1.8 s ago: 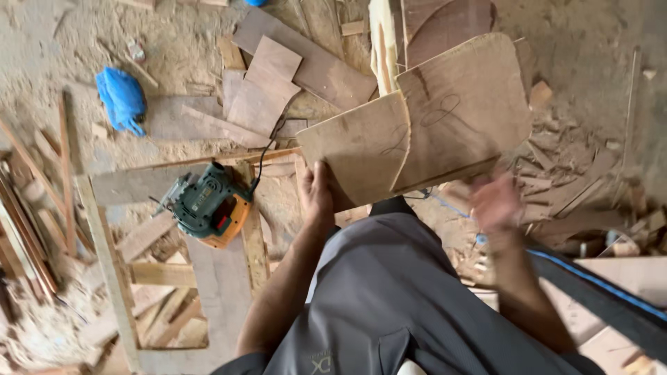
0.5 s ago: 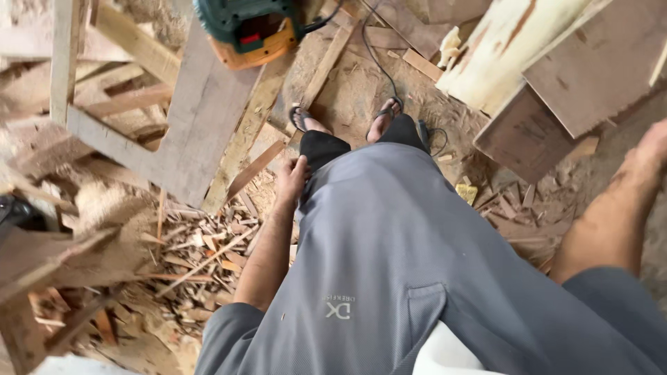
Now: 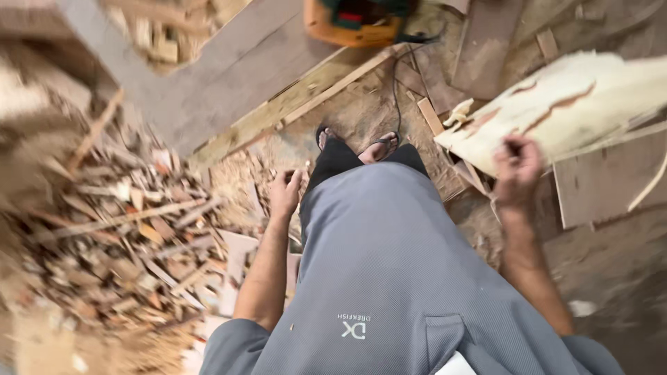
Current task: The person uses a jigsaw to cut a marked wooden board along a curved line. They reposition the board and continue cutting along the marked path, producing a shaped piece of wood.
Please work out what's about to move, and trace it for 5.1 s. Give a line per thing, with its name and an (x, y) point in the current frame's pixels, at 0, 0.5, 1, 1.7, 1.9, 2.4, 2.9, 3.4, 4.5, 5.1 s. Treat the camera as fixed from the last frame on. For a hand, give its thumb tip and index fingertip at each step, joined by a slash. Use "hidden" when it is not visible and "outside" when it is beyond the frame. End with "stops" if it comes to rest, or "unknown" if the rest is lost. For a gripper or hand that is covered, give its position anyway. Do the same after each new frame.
wooden frame with plywood side panel: (219, 83) (219, 83) (219, 83) (219, 83) (219, 83) (219, 83) (219, 83) (219, 83) outside outside
left hand: (302, 168)/(298, 170) (290, 227)/(294, 231) (347, 250)/(357, 252) (320, 247)/(313, 247) (260, 201)/(257, 203) outside (581, 222)/(606, 242) outside outside outside
right hand: (503, 149)/(508, 139) (425, 143)/(429, 139) (363, 111)/(367, 106) (399, 138)/(403, 137) (418, 161)/(418, 163) (417, 187)/(419, 187) (440, 165)/(439, 165) (440, 121)/(435, 126) (440, 62)/(435, 70) outside

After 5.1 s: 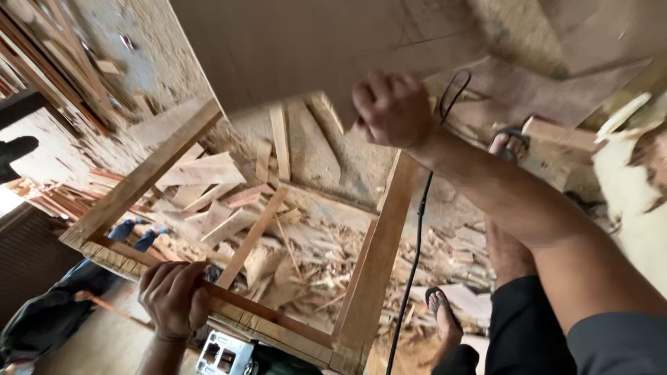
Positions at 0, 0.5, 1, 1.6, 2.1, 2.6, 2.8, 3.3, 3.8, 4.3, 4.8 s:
green and orange jigsaw: (250, 359) (250, 359) (250, 359) (250, 359) (250, 359) (309, 302) (307, 306) (305, 319) outside outside outside
long plywood board with pencil lines: (323, 47) (348, 88) outside outside (281, 316) (299, 299) (309, 284) (311, 309) (273, 340) (280, 331) (243, 300)
wooden frame with plywood side panel: (250, 240) (255, 258) (262, 285) (326, 263) stops
left hand: (200, 280)/(202, 263) (204, 266)/(208, 248) (86, 358)/(103, 286) outside outside/(337, 364) (357, 364)/(360, 355) (353, 355)/(362, 342) (327, 355)/(339, 344) outside/(325, 374) (282, 363)/(316, 339) (285, 347)/(322, 334)
right hand: (350, 92)/(363, 84) (345, 112)/(375, 109) outside outside outside (381, 322)/(344, 302) (375, 323)/(342, 303) (368, 325)/(333, 311) outside outside outside

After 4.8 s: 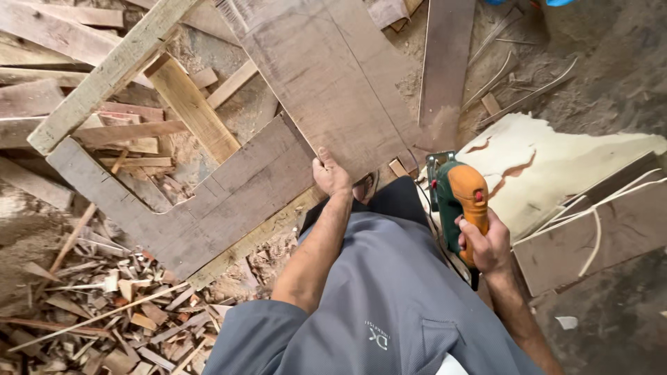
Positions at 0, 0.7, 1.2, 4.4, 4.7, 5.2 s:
green and orange jigsaw: (460, 203) (464, 174) (456, 164) (443, 152) (443, 150) (441, 146)
long plywood board with pencil lines: (333, 78) (339, 88) (366, 100) hidden hidden hidden
left hand: (318, 137)/(328, 155) (333, 142)/(319, 161) (346, 82)/(297, 75) unknown
right hand: (464, 220)/(462, 219) (468, 199)/(467, 197) (475, 211)/(472, 193) (468, 197)/(469, 188) (466, 196)/(471, 188) (460, 196)/(469, 184)

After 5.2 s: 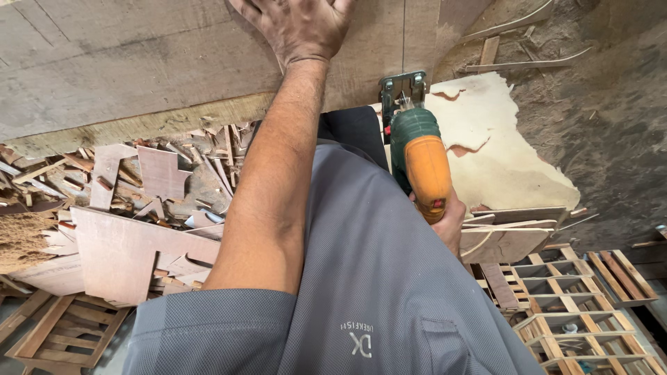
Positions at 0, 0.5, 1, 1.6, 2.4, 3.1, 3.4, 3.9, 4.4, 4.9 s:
green and orange jigsaw: (419, 151) (419, 147) (419, 143) (419, 138) (421, 132) (421, 127) (420, 123) (420, 119) (419, 116) (420, 112)
long plywood board with pencil lines: hidden hidden (373, 31) (372, 24) (372, 15) (372, 6) (374, 0) outside outside outside
right hand: (402, 201)/(418, 190) (404, 199)/(417, 187) (405, 197)/(417, 184) (404, 193)/(416, 182) (405, 187)/(419, 176) (402, 184)/(418, 173) (401, 182)/(418, 170) (401, 180)/(418, 167) (401, 176)/(418, 164) (401, 173)/(417, 161)

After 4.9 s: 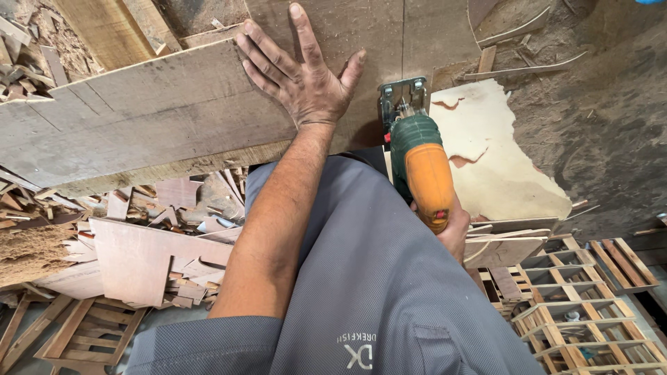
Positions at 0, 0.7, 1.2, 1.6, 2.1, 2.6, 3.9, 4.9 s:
long plywood board with pencil lines: (375, 50) (376, 47) (377, 45) (369, 41) (369, 32) (367, 13) (382, 47) (384, 46)
left hand: (363, 54)/(299, 15) (365, 55)/(300, 17) (365, 57)/(302, 18) (360, 58)/(294, 13) (370, 88)/(321, 36) (363, 83)/(319, 37) (357, 40)/outside (361, 41)/outside
right hand: (404, 211)/(419, 197) (406, 208)/(422, 193) (408, 204)/(421, 190) (413, 205)/(418, 183) (419, 206)/(422, 194) (420, 205)/(423, 196) (420, 211)/(426, 202) (417, 207)/(423, 202)

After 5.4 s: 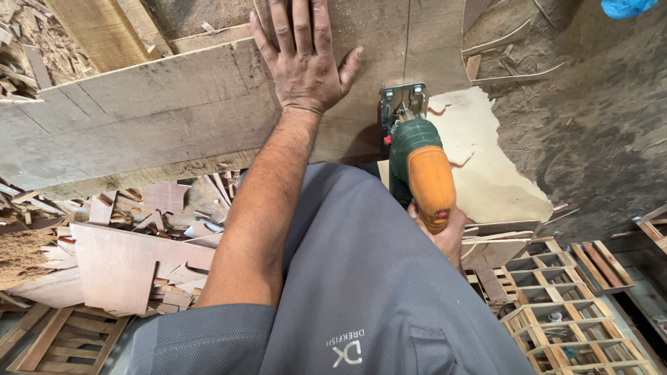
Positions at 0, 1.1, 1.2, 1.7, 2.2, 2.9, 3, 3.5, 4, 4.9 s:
green and orange jigsaw: (420, 157) (422, 150) (422, 149) (424, 146) (425, 143) (423, 141) (423, 140) (422, 138) (420, 136) (419, 129)
long plywood board with pencil lines: (375, 52) (374, 48) (373, 47) (375, 44) (374, 38) (369, 32) (370, 31) (367, 28) (361, 22) (352, 13)
right hand: (409, 207)/(414, 204) (413, 203)/(415, 199) (414, 202)/(416, 198) (416, 200)/(418, 196) (417, 200)/(418, 195) (413, 198)/(417, 191) (413, 198)/(417, 191) (413, 199)/(416, 191) (411, 198)/(413, 189) (410, 193)/(414, 183)

